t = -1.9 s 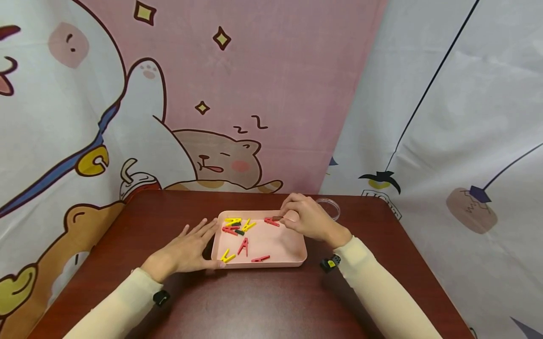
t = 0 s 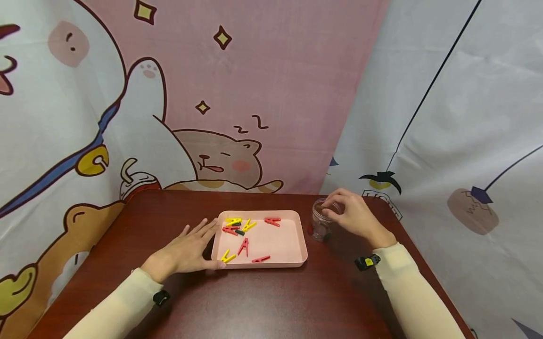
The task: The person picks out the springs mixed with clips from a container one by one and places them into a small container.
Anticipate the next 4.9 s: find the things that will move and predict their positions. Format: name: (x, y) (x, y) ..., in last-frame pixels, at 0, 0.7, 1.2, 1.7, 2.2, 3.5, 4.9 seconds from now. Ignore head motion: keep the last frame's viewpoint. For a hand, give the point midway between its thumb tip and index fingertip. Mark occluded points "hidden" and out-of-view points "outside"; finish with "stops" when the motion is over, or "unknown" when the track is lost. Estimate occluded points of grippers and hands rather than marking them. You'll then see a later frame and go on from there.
right hand: (330, 210) (334, 210) (333, 206) (332, 206) (331, 206) (312, 217) (264, 225)

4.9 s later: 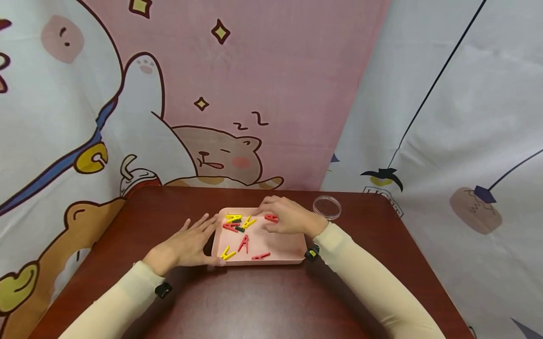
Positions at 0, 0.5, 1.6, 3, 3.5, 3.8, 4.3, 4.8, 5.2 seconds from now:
small dark green spring: (240, 230) (240, 230) (240, 229) (245, 228) (250, 226) (258, 223) (270, 218) (283, 213) (297, 209)
right hand: (264, 222) (256, 224) (246, 231) (249, 232) (257, 229) (263, 224) (274, 218) (289, 213) (303, 209)

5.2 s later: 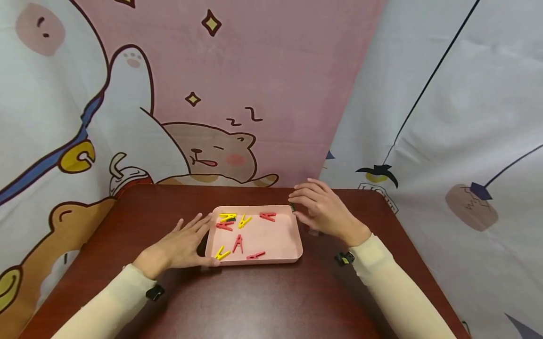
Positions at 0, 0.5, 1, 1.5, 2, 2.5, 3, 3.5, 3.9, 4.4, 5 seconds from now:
small dark green spring: (293, 207) (310, 202) (320, 200) (323, 200) hidden hidden hidden hidden hidden hidden hidden
right hand: (299, 207) (315, 201) (326, 200) (330, 202) (330, 203) (330, 198) (330, 199) (325, 201) (318, 203) (306, 206) (286, 209)

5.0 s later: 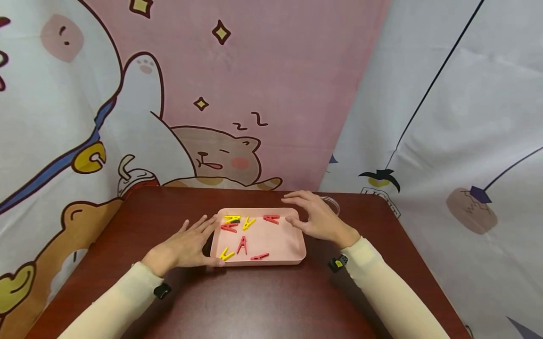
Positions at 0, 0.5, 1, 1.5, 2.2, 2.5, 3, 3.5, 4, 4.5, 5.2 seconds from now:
small dark green spring: (235, 222) (235, 222) (235, 222) (235, 222) (236, 223) (238, 226) (239, 227) (241, 227) (242, 227) (250, 227) (265, 228)
right hand: (290, 211) (270, 210) (255, 215) (245, 224) (241, 227) (243, 230) (244, 231) (246, 230) (247, 229) (256, 228) (270, 229)

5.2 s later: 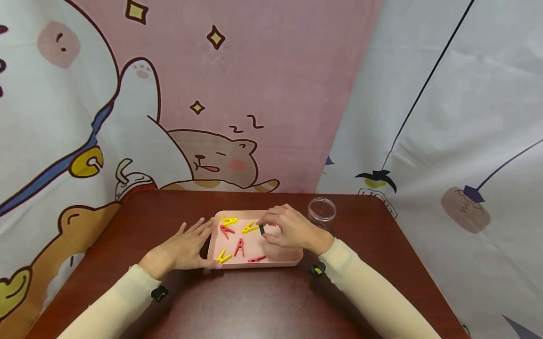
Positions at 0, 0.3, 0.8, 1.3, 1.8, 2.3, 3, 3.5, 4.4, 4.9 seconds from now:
small dark green spring: (261, 230) (268, 229) (280, 227) (294, 221) (305, 214) (312, 210) (320, 206) (324, 206) hidden hidden
right hand: (266, 231) (273, 231) (286, 228) (300, 222) (310, 215) (319, 211) (327, 207) stops

